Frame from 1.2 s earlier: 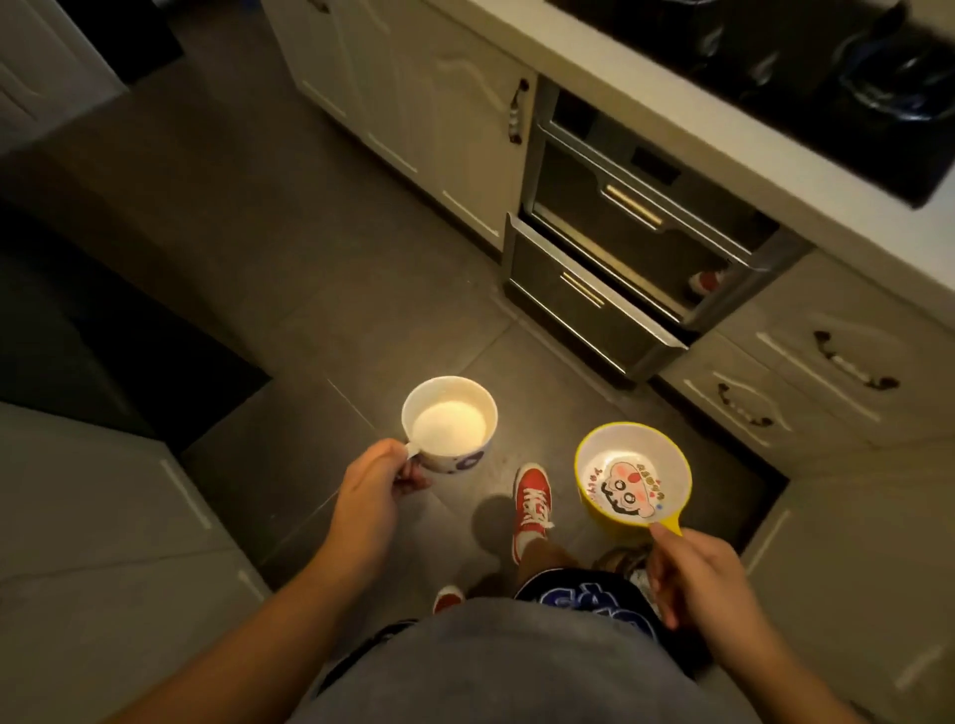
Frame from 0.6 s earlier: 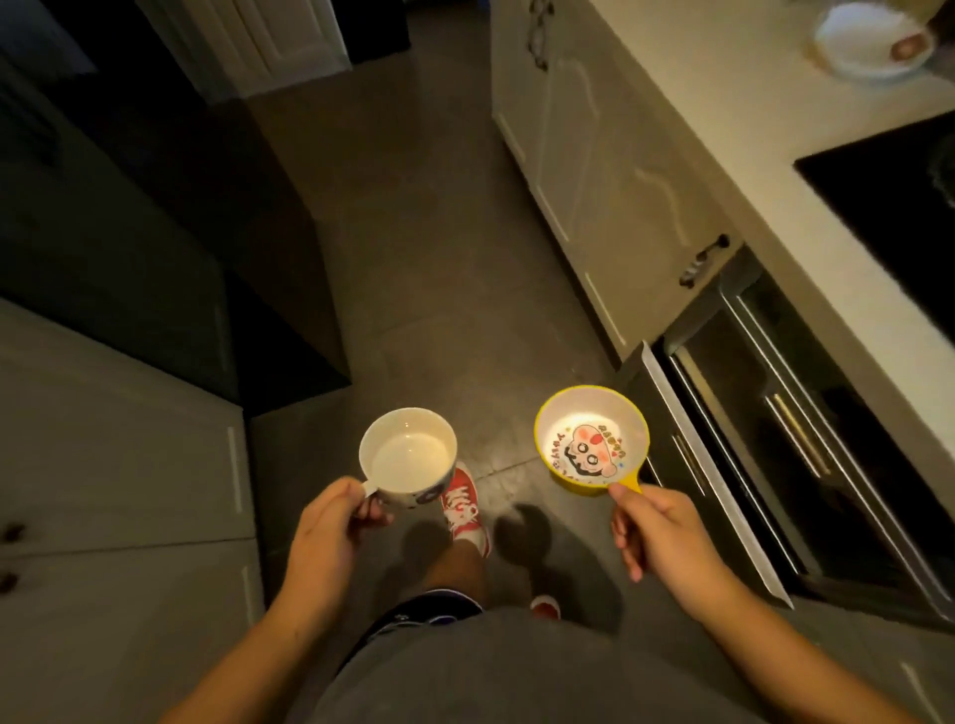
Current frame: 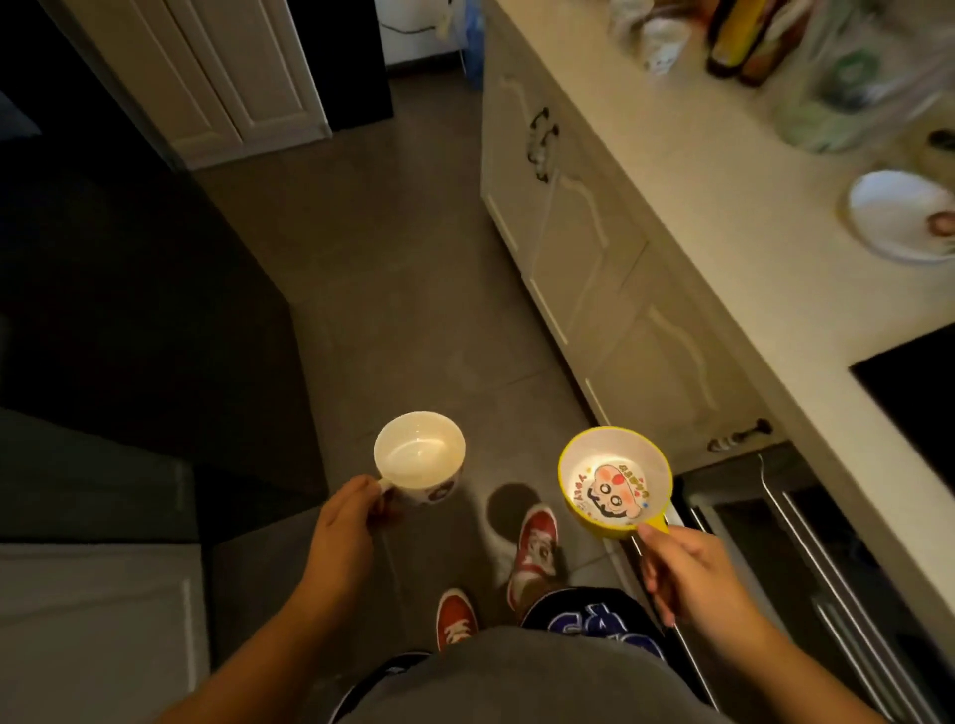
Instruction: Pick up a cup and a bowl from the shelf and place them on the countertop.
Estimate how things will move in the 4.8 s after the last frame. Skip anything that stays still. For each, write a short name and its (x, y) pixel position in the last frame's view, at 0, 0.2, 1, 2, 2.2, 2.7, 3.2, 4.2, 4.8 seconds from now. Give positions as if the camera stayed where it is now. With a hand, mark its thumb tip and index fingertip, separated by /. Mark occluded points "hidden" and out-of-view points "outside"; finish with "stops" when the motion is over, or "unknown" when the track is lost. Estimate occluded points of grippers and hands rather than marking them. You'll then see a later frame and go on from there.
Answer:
white mug with handle: (419, 455) (461, 366) (379, 192) outside outside outside (563, 29) (577, 40) (577, 40)
yellow cartoon bowl with handle: (615, 481) (635, 406) (485, 156) (572, 4) outside outside (596, 7) (608, 42) (610, 41)
left hand: (373, 484)/(401, 505) (420, 385)/(442, 405) (349, 199)/(363, 210) outside outside outside (543, 7)/(535, 2) (556, 10)/(555, 19) (535, 37)/(556, 23)
right hand: (641, 526)/(651, 578) (658, 444)/(668, 482) (508, 178)/(515, 183) (576, 24)/(569, 27) (579, 18)/(568, 17) (568, 17)/(546, 16) (581, 28)/(556, 27) (594, 57)/(568, 70) (595, 62)/(570, 61)

